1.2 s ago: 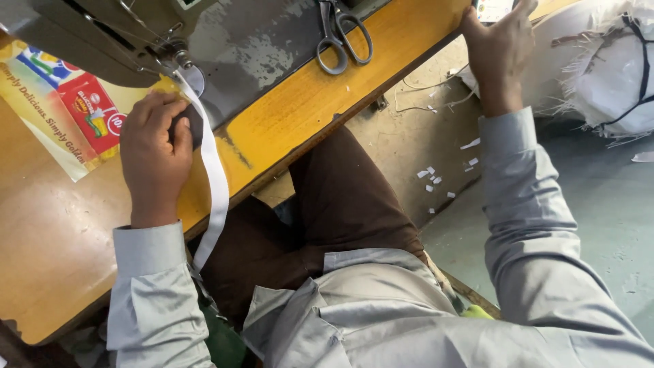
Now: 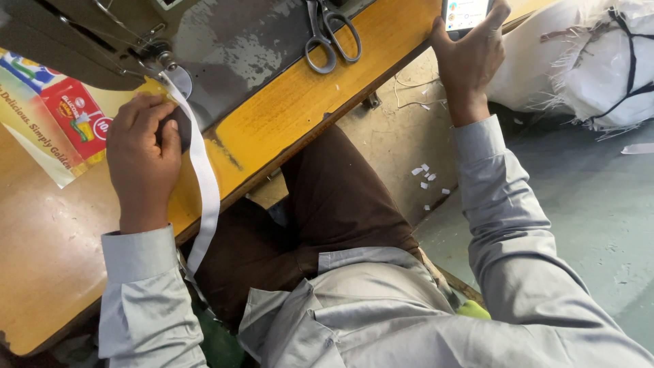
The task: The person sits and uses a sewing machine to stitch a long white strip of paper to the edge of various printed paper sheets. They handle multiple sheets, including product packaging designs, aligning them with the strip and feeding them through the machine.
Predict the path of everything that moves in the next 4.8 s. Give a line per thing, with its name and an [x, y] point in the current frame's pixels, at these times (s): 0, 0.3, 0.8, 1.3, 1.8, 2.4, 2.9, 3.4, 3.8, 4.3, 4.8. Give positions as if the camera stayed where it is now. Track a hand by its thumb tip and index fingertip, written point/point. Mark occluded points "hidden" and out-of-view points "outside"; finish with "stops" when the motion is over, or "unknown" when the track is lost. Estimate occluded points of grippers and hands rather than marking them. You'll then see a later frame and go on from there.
smartphone with lit screen: [467, 13] [466, 13] [465, 13] [463, 13] [434, 21] [396, 25] [396, 31] [396, 31] [396, 19] [430, 9] [434, 19]
right hand: [440, 20]/[486, 5] [438, 21]/[485, 5] [438, 21]/[485, 6] [438, 22]/[483, 7] [418, 44]/[456, 34] [380, 51]/[425, 21] [446, 29]/outside unknown

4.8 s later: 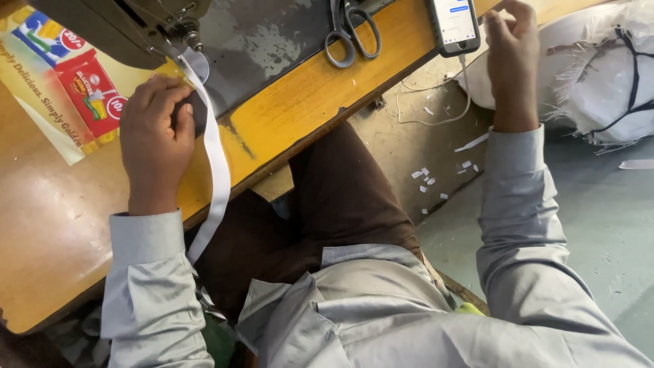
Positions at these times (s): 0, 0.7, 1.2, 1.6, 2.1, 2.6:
smartphone with lit screen: [454, 21] [454, 21] [456, 22] [454, 22] [483, 12] [475, 18]
right hand: [489, 17]/[492, 14] [487, 30]/[480, 25] [481, 47]/[470, 32] [473, 49]/[463, 41] [495, 27]/[489, 20] [487, 37]/[488, 32]

